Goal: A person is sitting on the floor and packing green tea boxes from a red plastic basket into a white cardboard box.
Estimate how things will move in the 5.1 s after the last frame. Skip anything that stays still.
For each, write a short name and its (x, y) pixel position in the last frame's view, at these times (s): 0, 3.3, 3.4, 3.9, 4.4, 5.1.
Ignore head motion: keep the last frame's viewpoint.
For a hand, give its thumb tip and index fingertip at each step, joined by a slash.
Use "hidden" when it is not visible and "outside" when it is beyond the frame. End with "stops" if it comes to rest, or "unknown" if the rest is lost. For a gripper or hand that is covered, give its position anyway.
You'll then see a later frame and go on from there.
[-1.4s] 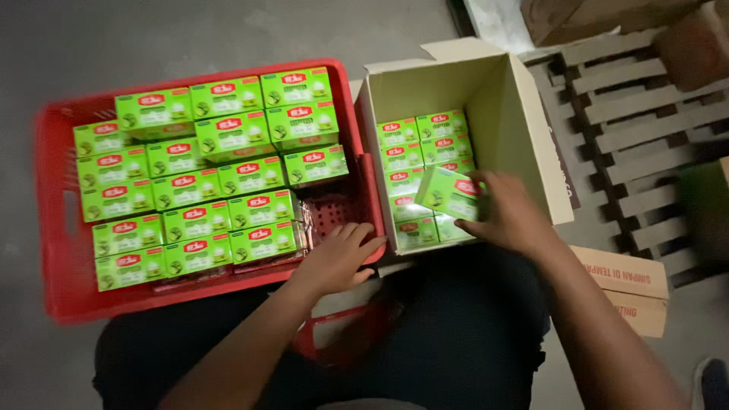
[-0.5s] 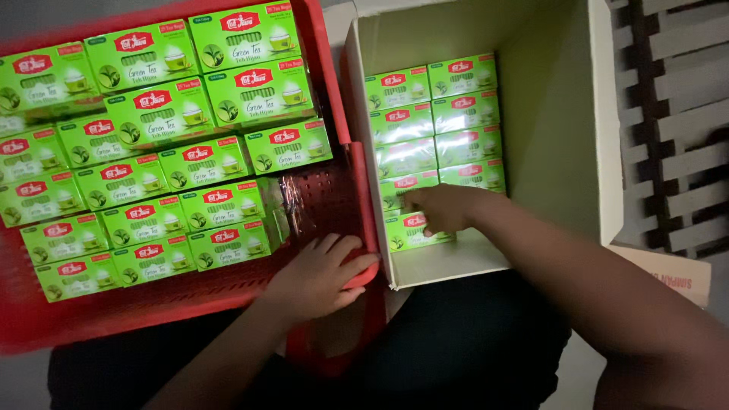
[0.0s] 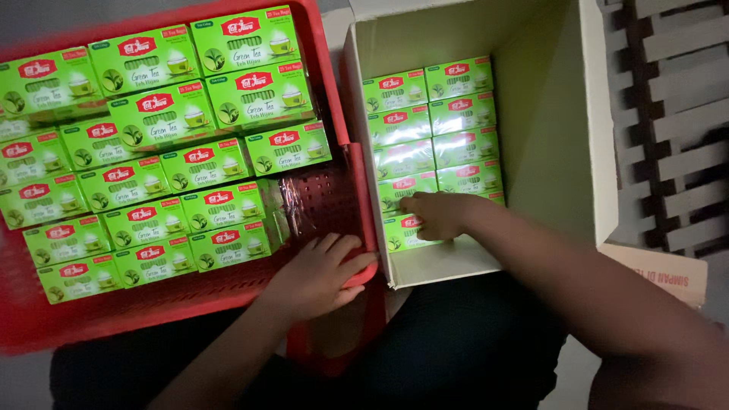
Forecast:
green tea box: (46, 82) outside (37, 281) (282, 368) (416, 349) (481, 191)
left hand: (362, 293)/(374, 261) (11, 282)/outside (68, 326)/(22, 275) (281, 403)/(251, 351) (360, 392)/(352, 302) (373, 294)/(373, 250)
right hand: (421, 241)/(397, 210) (409, 226)/(391, 209) (410, 242)/(392, 224) (348, 380)/(337, 321) (448, 391)/(448, 336) (506, 219)/(489, 175)

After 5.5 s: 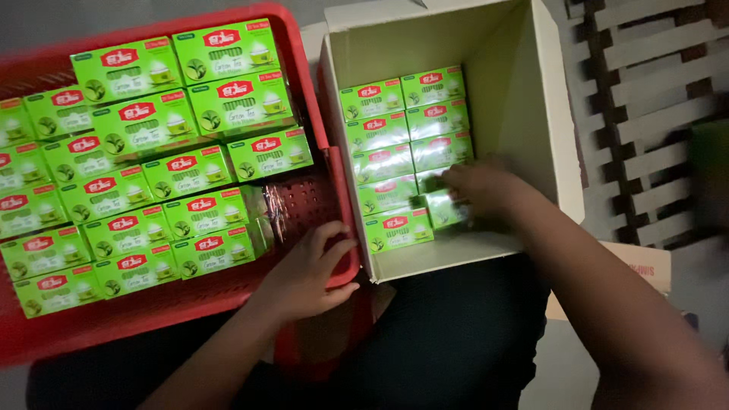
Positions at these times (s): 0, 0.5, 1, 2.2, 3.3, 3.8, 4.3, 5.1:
green tea box: (454, 206) (458, 221) (458, 224) stops
green tea box: (144, 124) (144, 124) (144, 124) (144, 124) (144, 124) (147, 132) (124, 271) (425, 333)
left hand: (355, 291)/(355, 251) (354, 291)/(356, 252) (353, 292)/(354, 253) (230, 326)/(221, 299) (127, 198)/(61, 125) (149, 170)/(86, 115) (114, 303)/(66, 273) outside/(334, 303)
right hand: (473, 221)/(447, 194) (447, 228)/(414, 212) (443, 217)/(407, 210) (394, 281)/(383, 246) unknown

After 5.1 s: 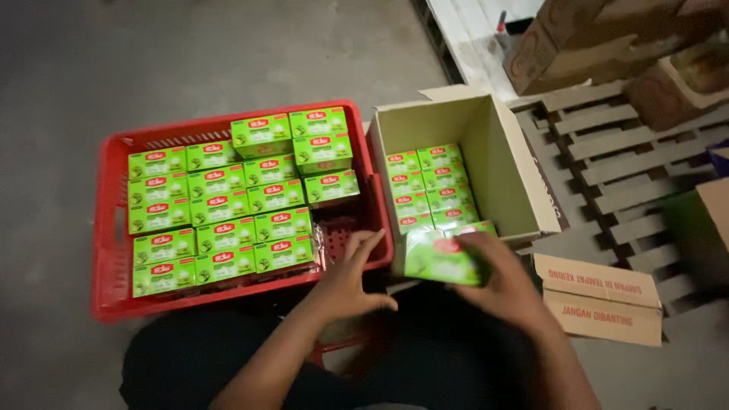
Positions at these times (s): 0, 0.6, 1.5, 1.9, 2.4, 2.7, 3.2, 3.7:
green tea box: (444, 256) (448, 191) (415, 221) stops
left hand: (399, 318)/(385, 237) (387, 274)/(397, 245) (383, 269)/(392, 246) stops
right hand: (459, 292)/(457, 243) (462, 221)/(466, 184) (421, 234)/(409, 217) (428, 211)/(429, 210) (456, 242)/(449, 237) (456, 246)/(446, 238) (452, 246)/(441, 233) (454, 220)/(449, 206)

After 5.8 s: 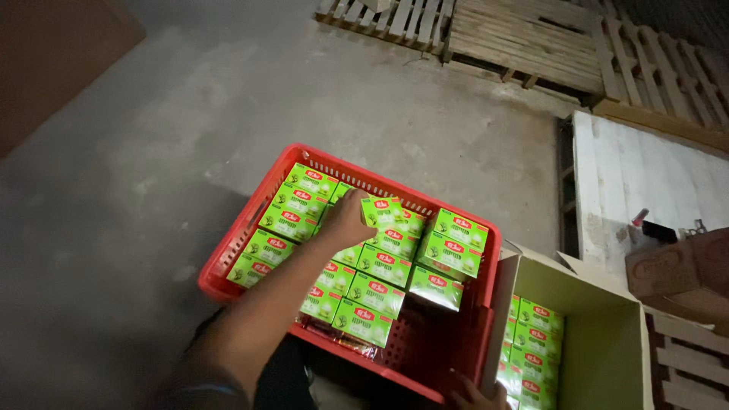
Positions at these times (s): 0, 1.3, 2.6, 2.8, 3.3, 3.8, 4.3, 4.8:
green tea box: (383, 213) outside (543, 404) (543, 401) (541, 403) (553, 399) stops
left hand: (377, 236)/(367, 204) outside/(477, 391) outside/(476, 395) outside/(474, 394) outside/(474, 395) outside/(479, 393) outside/(472, 397) (429, 298)/(429, 275)
right hand: (451, 396)/(464, 376) outside outside/(518, 377) outside/(520, 377) outside/(520, 376) (547, 405)/(544, 384) outside/(521, 402) outside/(473, 382)

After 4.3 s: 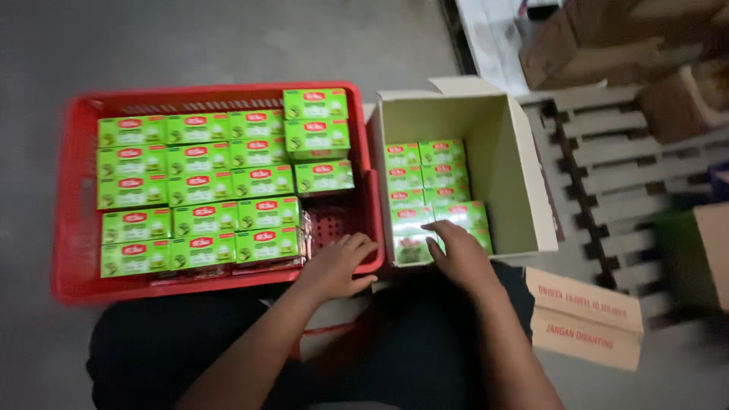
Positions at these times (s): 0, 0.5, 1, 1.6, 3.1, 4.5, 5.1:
green tea box: (317, 136) (317, 136) (324, 132) (302, 160) (467, 196) (408, 192) (411, 191)
left hand: (375, 283)/(378, 252) (293, 190)/(287, 166) (317, 158)/(292, 120) (302, 171)/(275, 154) (379, 287)/(387, 246) stops
right hand: (427, 246)/(423, 234) (394, 257)/(373, 240) (389, 254)/(382, 237) (387, 248)/(383, 241) (471, 229)/(486, 187) (394, 233)/(403, 187) (429, 206)/(425, 193)

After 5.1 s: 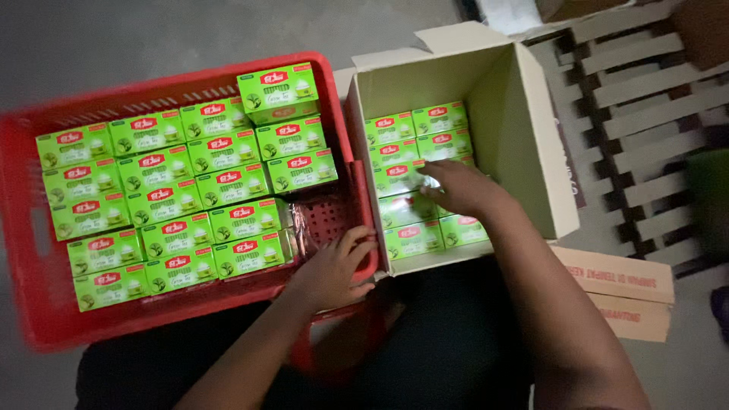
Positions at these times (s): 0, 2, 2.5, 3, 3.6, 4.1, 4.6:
green tea box: (277, 88) (289, 88) (301, 190) (337, 305) (455, 266) (463, 157) (452, 172)
left hand: (374, 292)/(377, 250) (281, 125)/(251, 85) (298, 229)/(278, 179) (333, 344)/(310, 286) (379, 321)/(381, 263) (378, 284)/(381, 253) (376, 281)/(379, 254)

